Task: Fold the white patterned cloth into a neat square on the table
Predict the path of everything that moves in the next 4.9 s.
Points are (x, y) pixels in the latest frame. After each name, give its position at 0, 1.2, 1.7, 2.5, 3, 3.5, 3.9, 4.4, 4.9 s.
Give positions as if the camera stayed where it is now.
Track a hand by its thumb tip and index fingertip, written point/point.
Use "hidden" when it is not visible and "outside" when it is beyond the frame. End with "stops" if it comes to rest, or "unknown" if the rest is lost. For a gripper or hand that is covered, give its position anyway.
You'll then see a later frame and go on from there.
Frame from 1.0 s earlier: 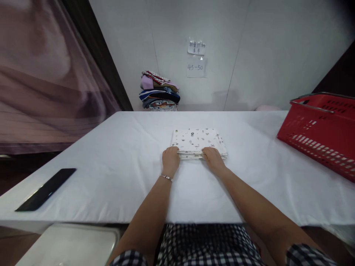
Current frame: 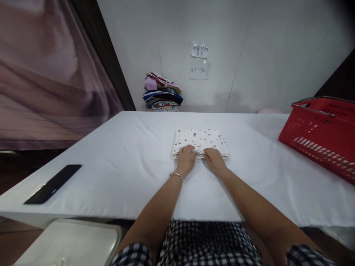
left hand: (195, 155)/(197, 157) (191, 155)/(195, 151) (184, 155)/(189, 151) (174, 155)/(175, 153) (173, 154)/(176, 153) (176, 155)/(179, 154) (176, 156)/(179, 154) (175, 157)/(179, 156) (174, 158)/(176, 157)

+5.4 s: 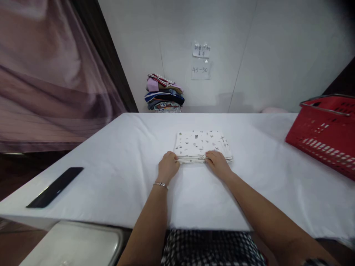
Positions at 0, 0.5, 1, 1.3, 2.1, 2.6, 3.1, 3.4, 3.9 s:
left hand: (175, 162)/(177, 160) (207, 163)/(208, 152) (203, 162)/(206, 156) stops
right hand: (206, 159)/(204, 158) (207, 158)/(204, 158) (223, 155)/(220, 151) (233, 153)/(233, 160) (226, 154)/(229, 159) (229, 153)/(233, 157) (228, 154)/(232, 157) (228, 154)/(235, 158) (227, 158)/(233, 160)

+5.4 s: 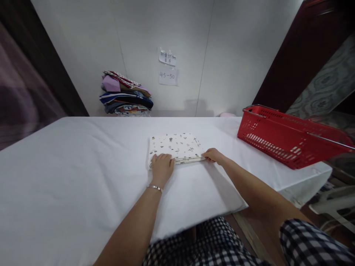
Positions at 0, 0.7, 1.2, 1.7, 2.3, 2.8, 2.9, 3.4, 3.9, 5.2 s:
left hand: (173, 159)/(173, 159) (173, 159)/(174, 159) (173, 159)/(174, 160) (173, 159)/(174, 160) (173, 159)/(174, 161) (173, 160)/(174, 161) (173, 160)/(174, 161) (173, 159)/(173, 161) (172, 159)/(172, 162) (153, 160)/(151, 161)

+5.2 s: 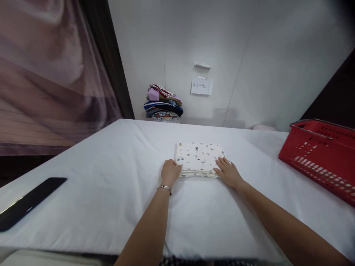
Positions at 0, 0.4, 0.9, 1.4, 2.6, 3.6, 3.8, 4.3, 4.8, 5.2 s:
white patterned cloth: (202, 159) (202, 159) (202, 159) (201, 160) (203, 161) (208, 162) stops
left hand: (178, 166)/(176, 166) (178, 165)/(175, 163) (179, 164)/(175, 166) (179, 166)/(174, 162) (179, 166)/(175, 164) (182, 166)/(180, 163) (182, 165)/(178, 163) (181, 175)/(179, 168) (178, 175)/(177, 173) (182, 175)/(179, 171)
right hand: (216, 169)/(215, 162) (211, 154)/(211, 148) (211, 155)/(212, 150) (193, 148)/(195, 141) (210, 152)/(209, 148) (225, 158)/(228, 153) (229, 160)/(233, 158) (224, 182)/(219, 173) stops

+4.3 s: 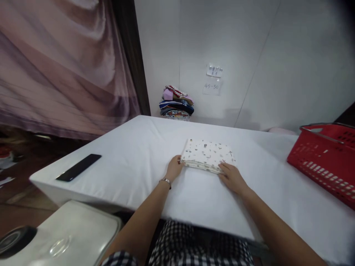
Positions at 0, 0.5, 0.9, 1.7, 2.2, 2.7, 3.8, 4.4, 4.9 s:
left hand: (184, 163)/(183, 157) (181, 163)/(181, 161) (185, 163)/(182, 159) (181, 163)/(183, 162) (183, 161)/(184, 163) (182, 163)/(182, 161) (186, 166)/(191, 162) (197, 167)/(197, 159) (190, 153)/(186, 149)
right hand: (220, 173)/(217, 165) (223, 174)/(219, 165) (222, 175)/(218, 167) (223, 175)/(218, 166) (223, 175)/(220, 166) (225, 175)/(221, 167) (227, 175)/(222, 169) (217, 171)/(216, 162) (226, 157)/(229, 152)

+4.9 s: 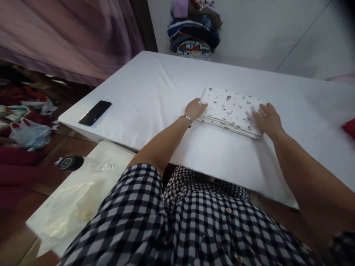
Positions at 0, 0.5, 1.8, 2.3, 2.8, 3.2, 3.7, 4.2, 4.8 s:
white patterned cloth: (231, 112) (228, 113) (219, 120) (223, 120) (228, 120) (227, 123) (224, 122) stops
left hand: (206, 106)/(201, 102) (206, 98)/(201, 99) (199, 102)/(194, 96) (197, 109)/(190, 101) (203, 118)/(195, 111) (212, 113)/(210, 103) (215, 119)/(212, 110) stops
right hand: (251, 114)/(257, 108) (249, 105)/(262, 100) (230, 104)/(232, 98) (252, 116)/(258, 112) unknown

